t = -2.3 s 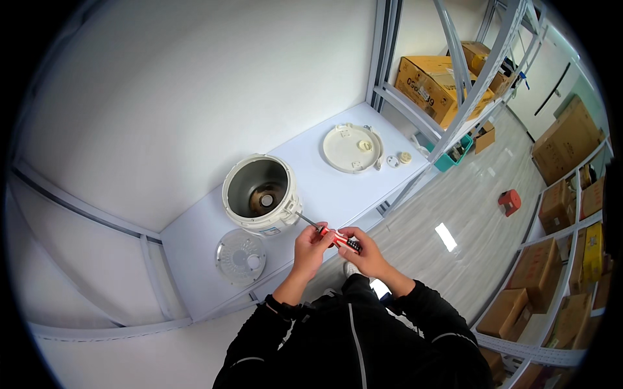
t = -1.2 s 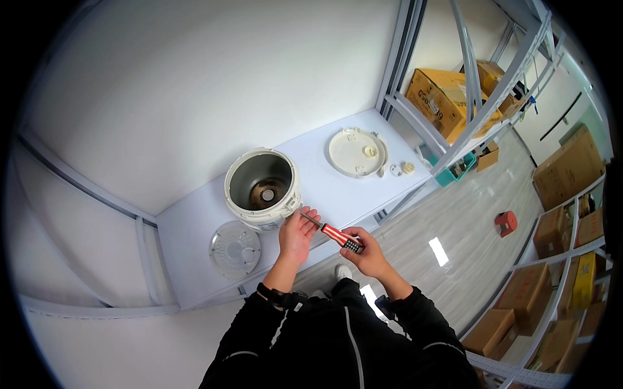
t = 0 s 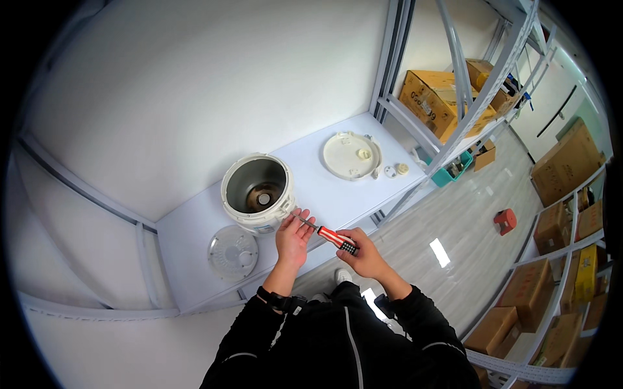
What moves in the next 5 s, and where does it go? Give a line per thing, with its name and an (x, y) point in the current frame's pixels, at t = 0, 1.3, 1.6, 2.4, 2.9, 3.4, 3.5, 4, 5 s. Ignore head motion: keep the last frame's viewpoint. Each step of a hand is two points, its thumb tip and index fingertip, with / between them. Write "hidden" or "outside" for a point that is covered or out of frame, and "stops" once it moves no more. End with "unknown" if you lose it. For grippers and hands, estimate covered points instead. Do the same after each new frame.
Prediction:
red striped screwdriver: (327, 233) (325, 232) (324, 231) (325, 235) (346, 228) (378, 196) (385, 186) (388, 173) (344, 165)
small screw: hidden hidden hidden hidden (315, 216) hidden hidden hidden (340, 198)
left hand: (296, 215)/(298, 209) (296, 214)/(299, 211) (290, 213)/(299, 209) (291, 214)/(300, 210) (309, 210)/(315, 208) (335, 202)/(334, 201) (337, 204)/(335, 203) (334, 207)/(332, 203) (295, 270)/(288, 266)
right hand: (339, 253)/(338, 234) (335, 247)/(336, 234) (335, 252)/(338, 232) (335, 251)/(337, 235) (356, 243)/(356, 228) (393, 206)/(388, 192) (399, 196)/(394, 183) (403, 180)/(395, 168) (357, 175)/(350, 168)

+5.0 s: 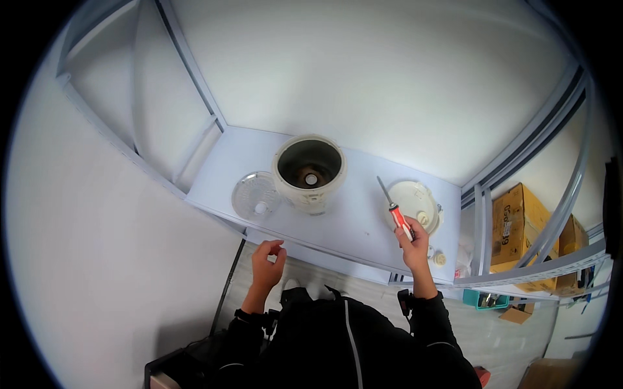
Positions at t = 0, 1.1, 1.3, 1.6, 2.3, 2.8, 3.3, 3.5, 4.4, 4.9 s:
red striped screwdriver: (395, 211) (351, 213) (345, 203) (340, 200) (354, 210) (390, 224) (391, 222) (386, 222) (347, 207) (338, 193)
small clear plastic cover: hidden (313, 205) (312, 207) (312, 210) (332, 226) (352, 230) (353, 228) (353, 228) (324, 224) (317, 208)
left hand: (283, 250)/(282, 242) (313, 213)/(303, 199) (313, 214)/(304, 201) (312, 213)/(303, 204) (327, 237)/(329, 234) (343, 246)/(350, 244) (340, 242)/(348, 231) (346, 246)/(352, 234) (316, 226)/(318, 219) (318, 210)/(311, 187)
right hand: (397, 229)/(398, 218) (344, 233)/(350, 222) (337, 226)/(339, 207) (333, 226)/(332, 206) (350, 232)/(350, 221) (384, 244)/(388, 232) (388, 241)/(391, 229) (385, 241)/(387, 229) (334, 225)/(340, 216) (326, 214)/(333, 205)

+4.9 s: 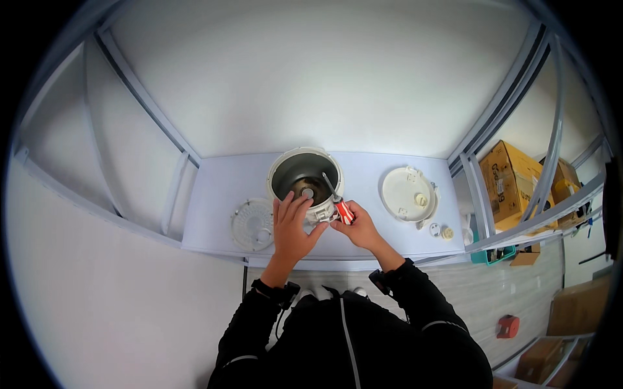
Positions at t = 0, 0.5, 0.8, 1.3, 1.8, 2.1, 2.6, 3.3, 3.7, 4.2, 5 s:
red striped screwdriver: (338, 200) (337, 198) (334, 203) (333, 201) (390, 201) (413, 212) (430, 224) (415, 223) (412, 224) (388, 235) (351, 252)
small screw: (378, 229) (378, 229) (378, 229) (378, 229) (378, 229) (378, 229) (382, 220) (389, 205) (386, 208) (357, 219) (331, 227)
left hand: (324, 223)/(312, 202) (325, 222)/(314, 205) (326, 222)/(313, 206) (326, 220)/(312, 206) (357, 226)/(352, 212) (370, 235)/(367, 227) (374, 224)/(371, 224) (376, 201)/(381, 200) (376, 204)/(380, 203) (347, 215)/(351, 213) (325, 221)/(330, 221)
right hand: (332, 224)/(336, 213) (331, 222)/(336, 214) (329, 223)/(335, 214) (331, 220)/(338, 209) (382, 219)/(387, 211) (406, 231)/(410, 221) (427, 241)/(430, 232) (420, 234)/(419, 221) (418, 235)/(418, 222) (399, 250)/(398, 231) (356, 272)/(356, 251)

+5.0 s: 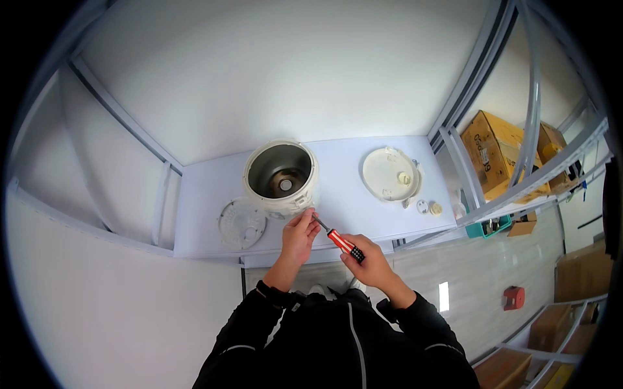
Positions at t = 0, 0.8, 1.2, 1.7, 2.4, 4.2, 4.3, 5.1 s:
left hand: (308, 210)/(313, 210) (313, 217)/(319, 212) (316, 215)/(320, 215) (316, 220)/(322, 216) (324, 228)/(330, 226) (326, 236)/(331, 230) (326, 236)/(331, 230) (234, 234)/(225, 230)
right hand: (344, 256)/(341, 235) (338, 247)/(335, 237) (337, 258)/(345, 237) (342, 255)/(338, 244) (339, 253)/(338, 244) (326, 263)/(335, 243) (326, 263)/(335, 242) (337, 257)/(342, 254)

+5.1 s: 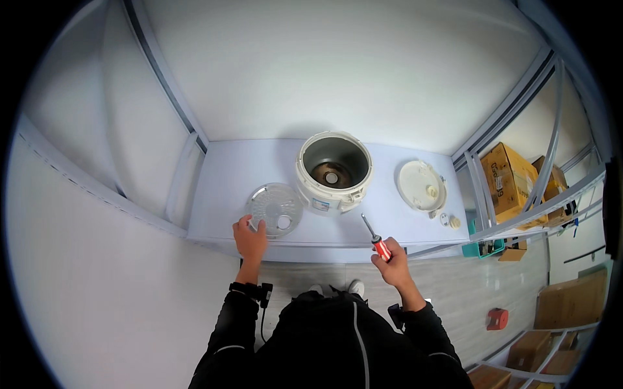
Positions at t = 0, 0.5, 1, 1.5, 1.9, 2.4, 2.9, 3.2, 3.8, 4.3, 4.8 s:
red striped screwdriver: (377, 240) (318, 245) (295, 225) (283, 222) (289, 211) (346, 162) (355, 155) (351, 153) (352, 152) (352, 151) (363, 149)
round metal inner lid: (274, 210) (273, 215) (272, 215) (263, 222) (257, 205) (322, 164) (335, 160) stops
left hand: (260, 222)/(250, 217) (269, 238)/(247, 226) (259, 235)/(241, 225) (259, 247)/(236, 238) (247, 237)/(220, 229) (288, 195)/(275, 190) (313, 192)/(288, 180) (322, 195)/(289, 178) (322, 193)/(291, 178) (320, 193)/(289, 179) (319, 199)/(280, 167)
right hand: (372, 256)/(377, 253) (326, 260)/(326, 253) (303, 242)/(303, 232) (293, 238)/(292, 229) (298, 230)/(296, 220) (350, 183)/(349, 174) (362, 171)/(359, 161) (361, 168)/(358, 159) (361, 166)/(359, 158) (360, 167)/(356, 156) (363, 164)/(364, 155)

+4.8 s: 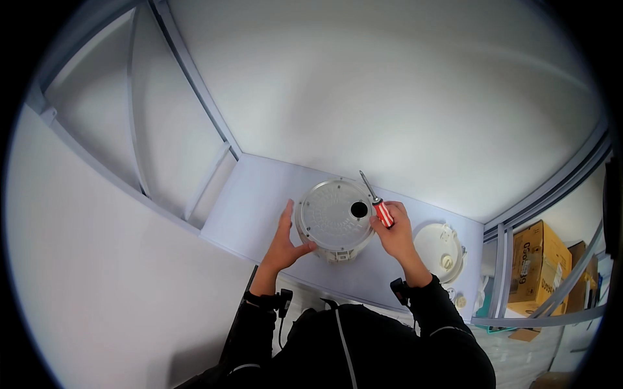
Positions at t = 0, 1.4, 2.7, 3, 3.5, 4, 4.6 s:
red striped screwdriver: (378, 202) (396, 207) (364, 235) (361, 233) (365, 242) (363, 245) (362, 247)
left hand: (316, 244)/(288, 201) (328, 240)/(328, 238) (321, 203)/(321, 202) (325, 203)/(329, 197) (322, 210)/(330, 206) (319, 215)/(327, 211) (318, 212)/(324, 210)
right hand: (373, 219)/(377, 209) (385, 222)/(391, 215) (363, 250)/(368, 242) (362, 248)/(369, 241) (365, 257)/(371, 244) (365, 261)/(369, 245) (371, 267)/(380, 252)

